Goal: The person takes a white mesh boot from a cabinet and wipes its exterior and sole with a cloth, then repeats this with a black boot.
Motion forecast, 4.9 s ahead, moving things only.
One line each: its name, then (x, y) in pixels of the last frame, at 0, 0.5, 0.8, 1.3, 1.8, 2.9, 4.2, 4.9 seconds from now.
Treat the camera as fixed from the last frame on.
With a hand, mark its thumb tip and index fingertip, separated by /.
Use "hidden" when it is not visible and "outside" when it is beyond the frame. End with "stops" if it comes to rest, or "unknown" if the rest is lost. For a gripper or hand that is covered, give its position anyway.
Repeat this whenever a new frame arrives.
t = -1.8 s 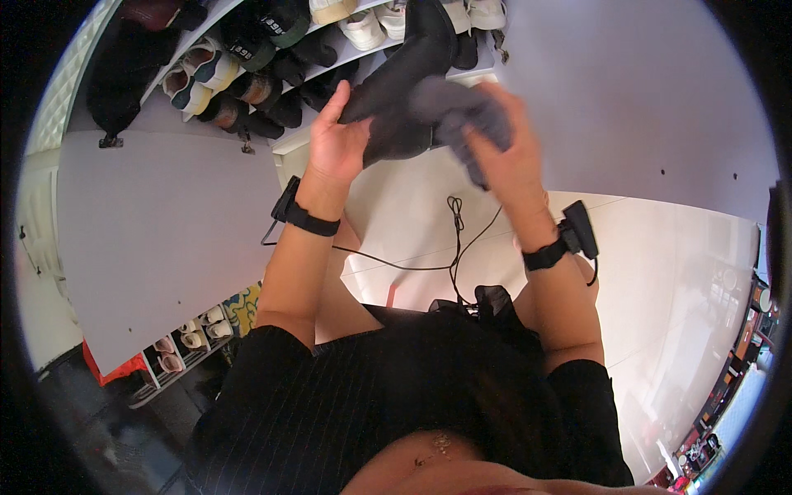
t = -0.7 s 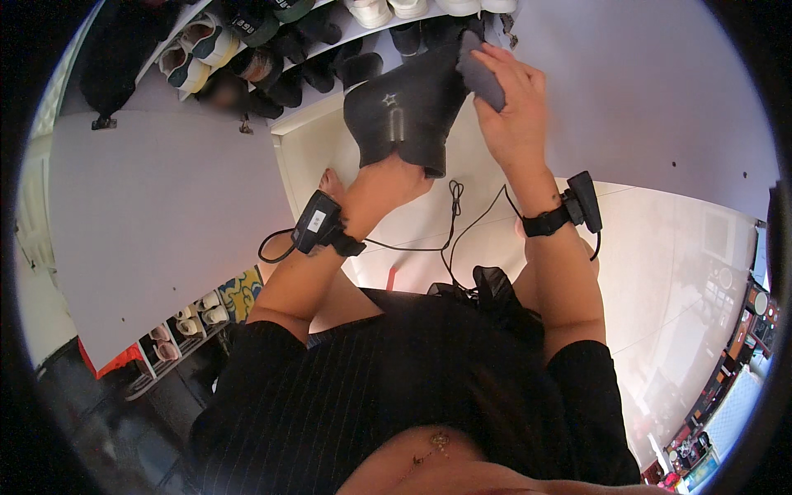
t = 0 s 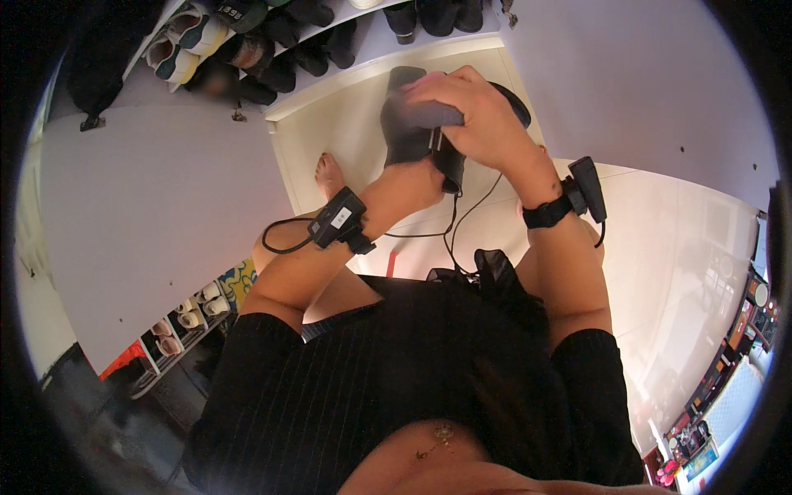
black heeled ankle boot with star ornament: (412, 130) (418, 97) (414, 86) (427, 90) (429, 42) (385, 66) (405, 88) (408, 85)
gray and pink cloth: (429, 109) (492, 68) (513, 67) (475, 78) (420, 103) (447, 98) (475, 96) (481, 99)
left hand: (436, 185)/(433, 178) (427, 167)/(417, 157) (431, 149)/(417, 134) (439, 124)/(432, 114) (376, 65)/(416, 74) (329, 63)/(372, 46) (364, 69)/(396, 64) (388, 78)/(398, 68)
right hand: (451, 120)/(420, 99) (505, 91)/(493, 53) (513, 89)/(510, 53) (481, 113)/(469, 67) (443, 139)/(417, 96) (456, 118)/(459, 62) (473, 90)/(475, 43) (488, 88)/(484, 51)

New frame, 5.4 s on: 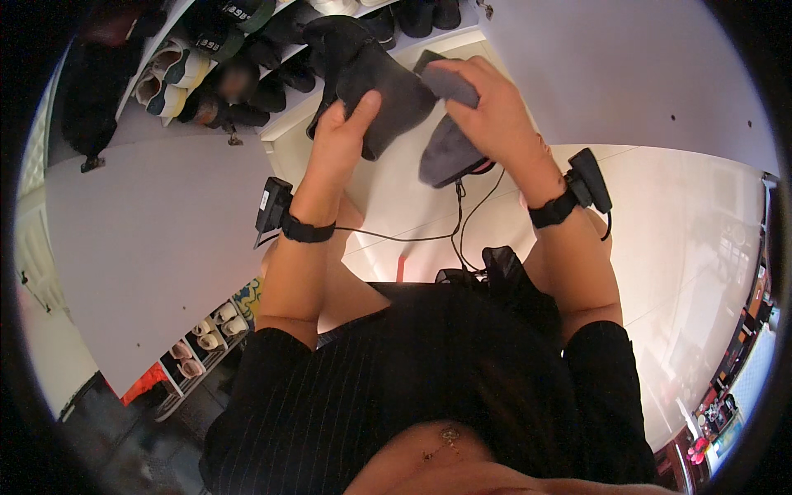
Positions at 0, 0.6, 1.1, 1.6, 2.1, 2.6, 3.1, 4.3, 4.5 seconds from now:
black heeled ankle boot with star ornament: (374, 84) (382, 81) (380, 88) (379, 86) (382, 89) (375, 58) (356, 72) (362, 87) (348, 63)
gray and pink cloth: (450, 124) (457, 135) (479, 72) (436, 93) (445, 73) (378, 92) (442, 100) (460, 102) (458, 107)
left hand: (374, 94)/(384, 91) (397, 119)/(390, 121) (349, 79)/(363, 72) (383, 94)/(399, 76) (344, 76)/(371, 66) (320, 69)/(369, 57) (300, 73)/(333, 52) (388, 120)/(368, 124) (371, 96)/(358, 95)
right hand: (458, 98)/(441, 64) (456, 107)/(436, 82) (473, 77)/(469, 43) (443, 100)/(429, 54) (450, 90)/(439, 44) (409, 141)/(372, 109) (449, 97)/(448, 50) (468, 104)/(454, 68) (468, 110)/(452, 74)

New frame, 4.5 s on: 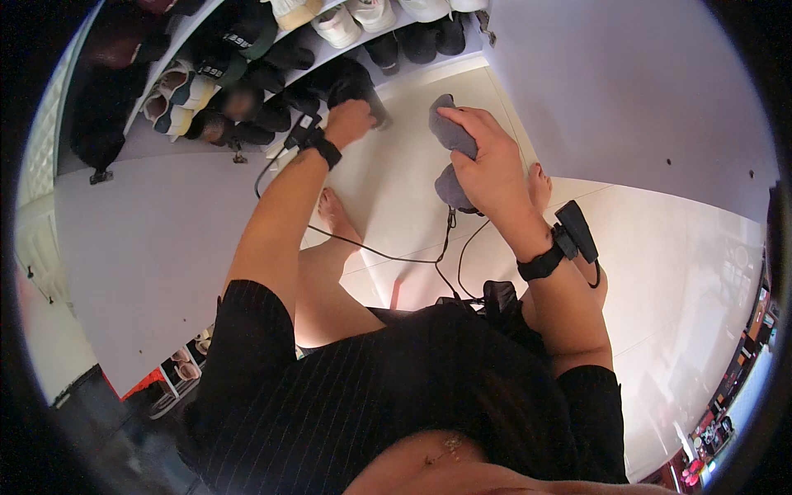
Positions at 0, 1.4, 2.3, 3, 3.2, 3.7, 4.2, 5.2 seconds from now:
black heeled ankle boot with star ornament: (351, 87) (349, 66) stops
black heeled ankle boot with star ornament: (384, 52) (383, 49) (437, 143) (357, 124) (351, 117) (403, 148) (384, 140) (378, 155)
gray and pink cloth: (452, 146) (450, 151) (470, 212) (421, 149) (416, 157) (496, 107) (455, 106) (451, 108)
left hand: (374, 120)/(361, 118) (381, 66)/(373, 60) (426, 194)/(427, 190) (418, 132)/(434, 132) (391, 116)/(407, 106) (386, 159)/(409, 132) (402, 172)/(410, 143) (416, 195)/(400, 168)
right hand: (461, 149)/(447, 112) (461, 162)/(445, 125) (443, 158)/(462, 163) (423, 156)/(435, 151) (404, 166)/(420, 153) (492, 91)/(502, 50) (462, 110)/(453, 72) (463, 116)/(446, 85)

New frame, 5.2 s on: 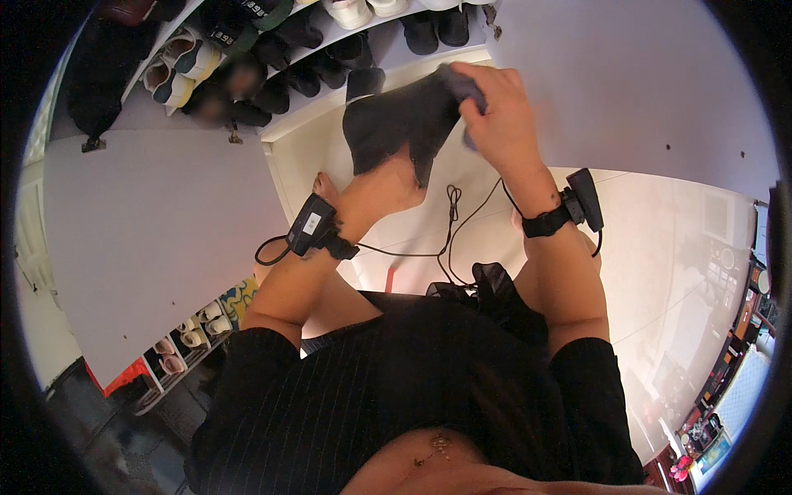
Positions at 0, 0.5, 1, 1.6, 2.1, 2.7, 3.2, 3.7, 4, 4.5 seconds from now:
black heeled ankle boot with star ornament: (402, 121) (415, 134) (422, 140) (418, 135) (411, 135) (424, 116) (406, 119) (417, 106) (398, 98) (382, 81)
gray and pink cloth: (464, 89) (480, 115) (479, 105) (481, 115) (452, 148) (490, 125) (446, 158) (415, 112) (460, 93) (422, 171)
left hand: (422, 176)/(405, 150) (427, 196)/(421, 158) (429, 211)/(417, 194) (429, 201)/(418, 190) (429, 186)/(436, 180) (424, 159)/(427, 130) (419, 152)/(430, 132) (380, 96)/(408, 94) (337, 71)/(384, 66) (326, 66)/(371, 52)
right hand: (475, 97)/(461, 67) (483, 101)/(469, 91) (486, 103)/(473, 96) (484, 100)/(471, 90) (440, 130)/(420, 114) (499, 91)/(490, 69) (459, 108)/(442, 81) (437, 117)/(419, 88) (454, 109)/(444, 75) (423, 147)/(412, 111)

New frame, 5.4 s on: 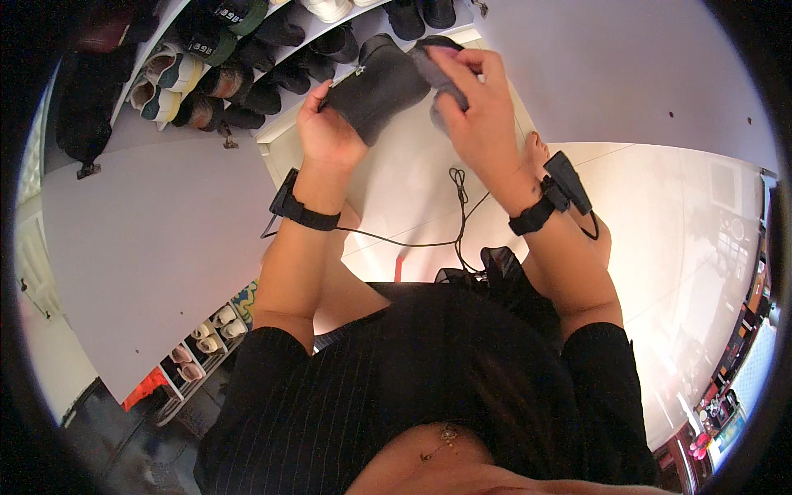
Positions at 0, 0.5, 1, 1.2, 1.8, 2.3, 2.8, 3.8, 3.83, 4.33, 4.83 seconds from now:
black heeled ankle boot with star ornament: (381, 89) (380, 93) (377, 87) (374, 88) (374, 100) (384, 98) (400, 100) (413, 70) (414, 67) (372, 83) (376, 83)
gray and pink cloth: (441, 77) (460, 83) (448, 64) (435, 76) (432, 70) (443, 74) (435, 123) (384, 95) (384, 95) (398, 168) (371, 151)
left hand: (326, 82)/(365, 64) (318, 74)/(374, 56) (393, 123)/(395, 104) (393, 123)/(395, 107) (367, 104)/(375, 83) (352, 94)/(381, 74) (363, 99)/(389, 82) (357, 92)/(387, 80) (357, 94)/(387, 82) (321, 80)/(359, 69) (319, 81)/(355, 72)
right hand: (451, 89)/(441, 49) (476, 71)/(464, 32) (463, 85)/(445, 54) (458, 90)/(439, 62) (449, 96)/(431, 54) (451, 89)/(445, 38) (450, 79)/(439, 75) (412, 127)/(387, 90) (411, 128)/(383, 93) (409, 145)/(386, 120) (387, 163)/(365, 141)

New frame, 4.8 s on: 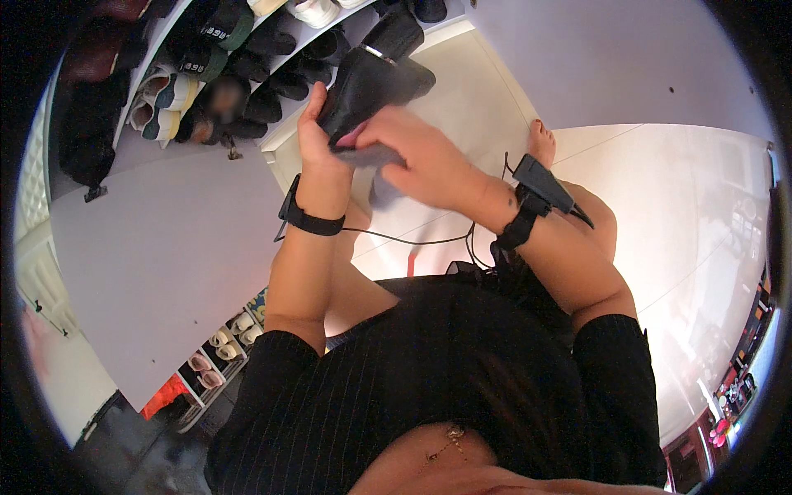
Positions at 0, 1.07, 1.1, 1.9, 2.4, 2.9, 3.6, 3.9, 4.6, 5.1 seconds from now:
black heeled ankle boot with star ornament: (369, 84) (390, 79) (388, 76) (347, 26) (371, 24) (362, 28) (362, 28) (362, 28) (362, 28) hidden
black chunky-soled boot: (396, 15) (396, 15) (396, 15) (396, 15) (396, 15) (404, 14) (440, 138) (443, 142) (384, 84) (381, 73)
gray and pink cloth: (371, 151) (488, 97) (489, 97) (483, 97) (484, 99) (485, 98) (487, 150) (491, 157) (471, 139) (452, 122)
left hand: (316, 86)/(351, 75) (400, 100)/(391, 109) (397, 99)/(388, 107) (375, 34)/(366, 36) (365, 41)/(364, 23) (402, 17)/(397, 12) (430, 116)/(427, 105) (429, 150)/(435, 141) (387, 85)/(403, 83) (333, 71)/(368, 57)
right hand: (388, 162)/(365, 142) (497, 80)/(489, 60) (498, 82)/(490, 61) (495, 99)/(487, 79) (500, 98)/(487, 76) (504, 99)/(492, 77) (454, 99)/(466, 102) (439, 126)/(453, 125) (411, 113)/(417, 109) (452, 48)/(449, 62)

